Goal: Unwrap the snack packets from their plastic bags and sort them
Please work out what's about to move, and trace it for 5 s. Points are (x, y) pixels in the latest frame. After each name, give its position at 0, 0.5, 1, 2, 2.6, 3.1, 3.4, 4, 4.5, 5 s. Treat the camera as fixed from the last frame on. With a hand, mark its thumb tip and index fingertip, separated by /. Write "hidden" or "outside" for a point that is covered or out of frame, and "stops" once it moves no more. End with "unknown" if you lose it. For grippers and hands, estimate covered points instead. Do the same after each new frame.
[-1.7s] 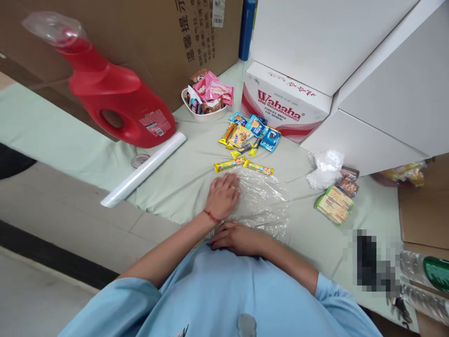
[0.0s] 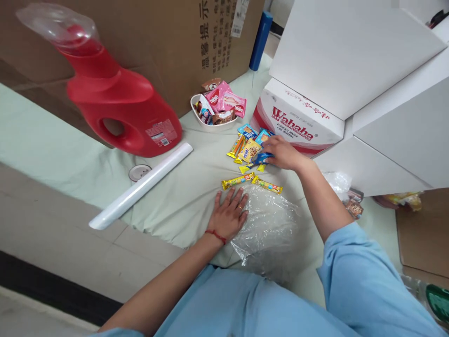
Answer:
clear plastic wrap: (264, 225) (266, 225) (265, 228) (262, 238) (261, 240) (259, 237) (259, 234) (264, 218) (269, 218) (260, 219)
dark blue snack packet: (263, 157) (259, 161) (278, 187) (254, 224) (257, 221) hidden hidden hidden hidden hidden
yellow snack packet: (250, 152) (260, 163) (274, 177) (262, 222) (263, 222) (263, 226) (264, 227) (264, 227) (265, 226) (261, 221)
left hand: (246, 212)/(250, 196) (247, 212)/(250, 196) (247, 212)/(250, 196) (248, 212)/(249, 196) (247, 213)/(249, 196) (236, 220)/(245, 207) (213, 253)/(233, 244) (232, 205)/(232, 202) (247, 240)/(261, 230) (259, 236)/(268, 226)
right hand: (265, 161)/(260, 157) (262, 166)/(256, 150) (272, 192)/(275, 181) (266, 232)/(260, 213) (267, 232)/(262, 215) (277, 250)/(272, 237) (287, 288)/(277, 279) (298, 232)/(294, 232) (289, 204)/(288, 200) (277, 214)/(270, 210)

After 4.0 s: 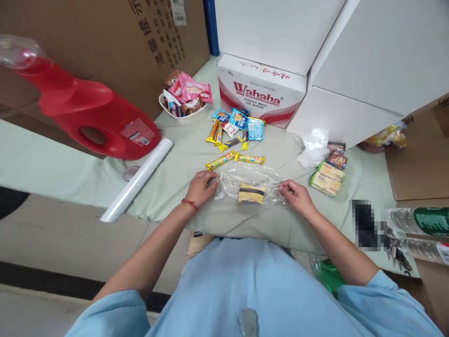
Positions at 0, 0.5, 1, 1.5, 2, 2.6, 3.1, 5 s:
clear plastic wrap: (248, 185) (251, 184) (246, 188) (240, 188) (246, 194) (244, 195) (248, 191) hidden
dark blue snack packet: hidden hidden hidden hidden (248, 191) (245, 193) (248, 189) (299, 177)
left hand: (217, 181)/(218, 179) (231, 203)/(243, 193) (247, 202)/(255, 193) (235, 202)/(244, 198) (238, 187)/(237, 184) (229, 195)/(222, 187) (242, 198)/(244, 199) unknown
right hand: (280, 189)/(279, 191) (271, 169)/(270, 166) (259, 179)/(254, 178) (254, 200)/(242, 198) (253, 201)/(242, 200) (252, 204)/(244, 201) (249, 204)/(244, 202) (307, 174)/(302, 173)

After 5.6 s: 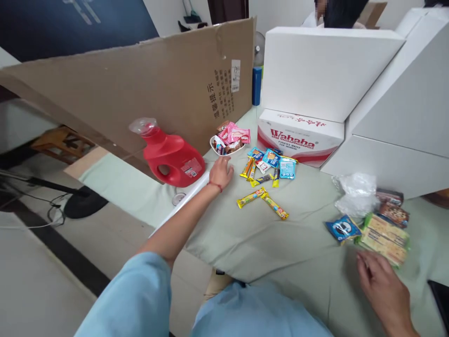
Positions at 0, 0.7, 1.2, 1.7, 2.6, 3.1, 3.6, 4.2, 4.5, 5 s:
dark blue snack packet: (343, 228) (343, 228) (343, 228) (343, 228) (337, 246) (294, 237) (293, 237) (294, 238) (293, 237) (292, 233)
white plastic bowl: (227, 147) (239, 169) (300, 172) (282, 235) (312, 259) (320, 259) (314, 257) (311, 255) (306, 256) (311, 253)
bunch of pink and brown snack packets: (230, 138) (239, 159) (259, 168) (279, 177) stops
green cracker packet: (382, 246) (382, 246) (382, 246) (382, 246) (382, 246) (382, 246) (371, 237) (375, 256) (325, 251) (341, 251)
left hand: (230, 167)/(231, 161) (229, 184)/(228, 187) (272, 175)/(265, 185) (242, 250)/(248, 249) (285, 278)/(284, 283) (286, 263)/(299, 254) (287, 249)/(300, 244) (288, 250)/(300, 244) (288, 252)/(299, 243) (308, 273)/(313, 269)
right hand: (360, 260)/(357, 252) (375, 301)/(374, 292) (375, 300)/(371, 291) (374, 271)/(362, 267) (352, 252)/(353, 248) (295, 241)/(298, 244) (371, 239)/(376, 231) (371, 247)/(367, 247) (320, 244)/(321, 238) (355, 235)/(351, 228)

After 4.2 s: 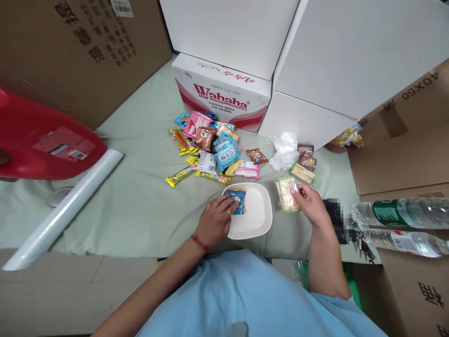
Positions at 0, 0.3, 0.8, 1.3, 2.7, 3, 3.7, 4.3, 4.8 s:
green cracker packet: (288, 195) (251, 204) (251, 194) stops
green cracker packet: (302, 174) (302, 174) (302, 174) (300, 172) (248, 218) stops
brown snack packet: (307, 162) (307, 162) (307, 162) (307, 162) (307, 162) (307, 162) (258, 195) (233, 200) (235, 198)
left hand: (229, 213)/(240, 204) (229, 215)/(239, 204) (245, 226)/(250, 220) (255, 223)/(257, 215) (236, 224)/(249, 216) (235, 222)/(247, 217) (230, 222)/(239, 214) (211, 207)/(216, 200) (230, 206)/(236, 191)
right hand: (290, 190)/(289, 190) (256, 199)/(258, 194) (279, 184)/(278, 180) (302, 176)/(306, 170) (273, 179)/(269, 174) (314, 157)/(313, 162) (260, 194)/(266, 180) (229, 193)/(223, 190) (269, 162)/(266, 157)

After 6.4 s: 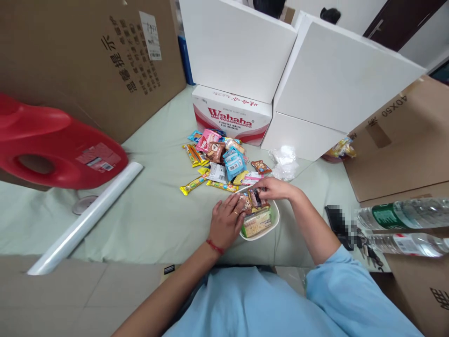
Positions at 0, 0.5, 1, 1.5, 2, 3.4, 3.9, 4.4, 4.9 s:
white plastic bowl: (256, 213) (253, 212) (310, 206) (314, 175) stops
brown snack packet: (243, 203) (318, 163) stops
dark brown snack packet: (258, 198) (327, 175) stops
crumpled clear plastic bag: (285, 162) (285, 162) (285, 162) (285, 162) (280, 168) (281, 164) (273, 169) (241, 185) (228, 190)
small folded clear plastic bag: hidden hidden hidden hidden (275, 175) (320, 201) (317, 181) hidden hidden
left hand: (243, 214)/(248, 199) (188, 232)/(190, 222) (192, 232)/(190, 221) (190, 233)/(190, 222) (184, 235)/(186, 227) (275, 186)/(275, 175) (268, 172)/(269, 172) (232, 189)/(229, 189) (224, 192)/(222, 193)
right hand: (262, 195)/(251, 194) (272, 210)/(271, 212) (320, 215)/(319, 221) (308, 185)/(308, 189) (278, 176)/(280, 177) (307, 195)/(307, 195) (317, 187)/(317, 187) (268, 184)/(272, 176) (233, 205)/(232, 196)

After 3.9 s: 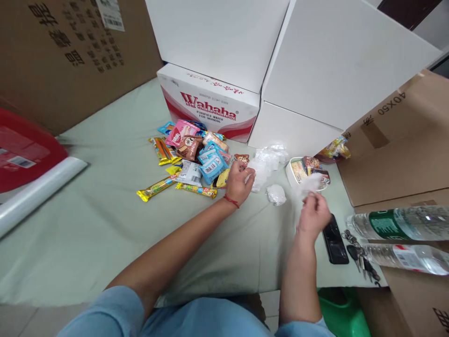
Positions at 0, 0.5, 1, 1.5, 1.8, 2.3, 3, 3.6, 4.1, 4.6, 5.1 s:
crumpled clear plastic bag: (260, 170) (217, 190) (201, 196) (215, 199) (213, 205) (206, 206) (214, 215) (222, 194) (214, 201) (204, 212) (197, 208)
left hand: (253, 174)/(255, 174) (205, 195)/(201, 196) (196, 199)/(193, 200) (204, 208)/(200, 208) (200, 207)/(199, 205) (195, 198)/(197, 198) (203, 210)/(201, 208) (183, 214)/(184, 214) (211, 214)/(214, 212) (190, 199)/(191, 206) (149, 189)/(164, 190)
right hand: (311, 193)/(310, 193) (253, 188)/(259, 179) (209, 215)/(208, 203) (245, 194)/(244, 184) (229, 200)/(231, 198) (224, 212)/(223, 206) (227, 203)/(230, 201) (234, 196)/(240, 202) (221, 209)/(224, 199) (225, 208)/(225, 194) (232, 199)/(235, 198)

